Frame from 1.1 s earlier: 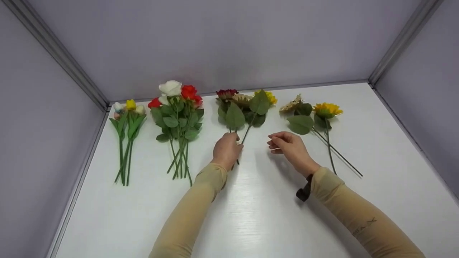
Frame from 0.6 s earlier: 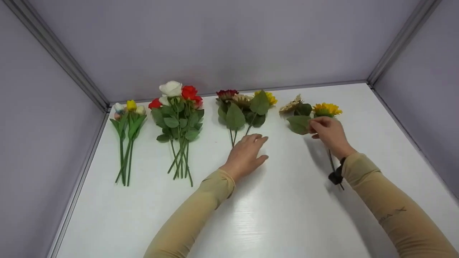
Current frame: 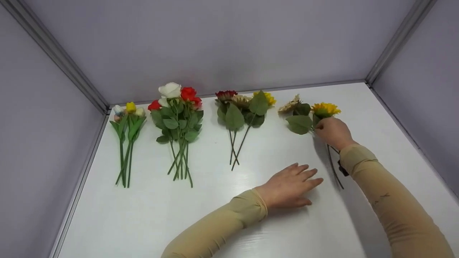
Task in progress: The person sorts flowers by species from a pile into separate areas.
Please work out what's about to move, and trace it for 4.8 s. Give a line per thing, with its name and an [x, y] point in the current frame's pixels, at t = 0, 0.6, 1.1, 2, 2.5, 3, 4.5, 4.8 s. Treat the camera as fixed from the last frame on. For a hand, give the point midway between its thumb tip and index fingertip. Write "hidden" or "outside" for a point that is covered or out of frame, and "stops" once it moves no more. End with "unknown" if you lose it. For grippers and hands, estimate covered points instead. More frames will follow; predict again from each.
cream sunflower: [313, 127] [314, 127] [315, 119] [267, 117] [265, 123] [260, 121] [246, 119] [246, 119]
left hand: [316, 189] [318, 194] [305, 180] [263, 165] [261, 166] [255, 159] [244, 142] [257, 140]
right hand: [318, 131] [320, 132] [314, 126] [263, 129] [262, 131] [257, 130] [270, 138] [292, 132]

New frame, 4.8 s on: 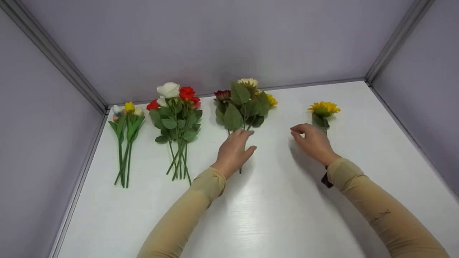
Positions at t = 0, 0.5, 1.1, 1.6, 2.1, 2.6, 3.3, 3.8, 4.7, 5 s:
yellow sunflower: [326, 131] [325, 131] [326, 131] [316, 120] [279, 116] [271, 118] [267, 122] [265, 122] [244, 119] [246, 122]
left hand: [255, 139] [305, 175] [313, 191] [295, 167] [274, 152] [265, 155] [263, 157] [262, 155] [236, 140] [235, 143]
right hand: [291, 131] [326, 130] [323, 137] [312, 122] [277, 117] [267, 121] [263, 124] [261, 124] [264, 137] [265, 140]

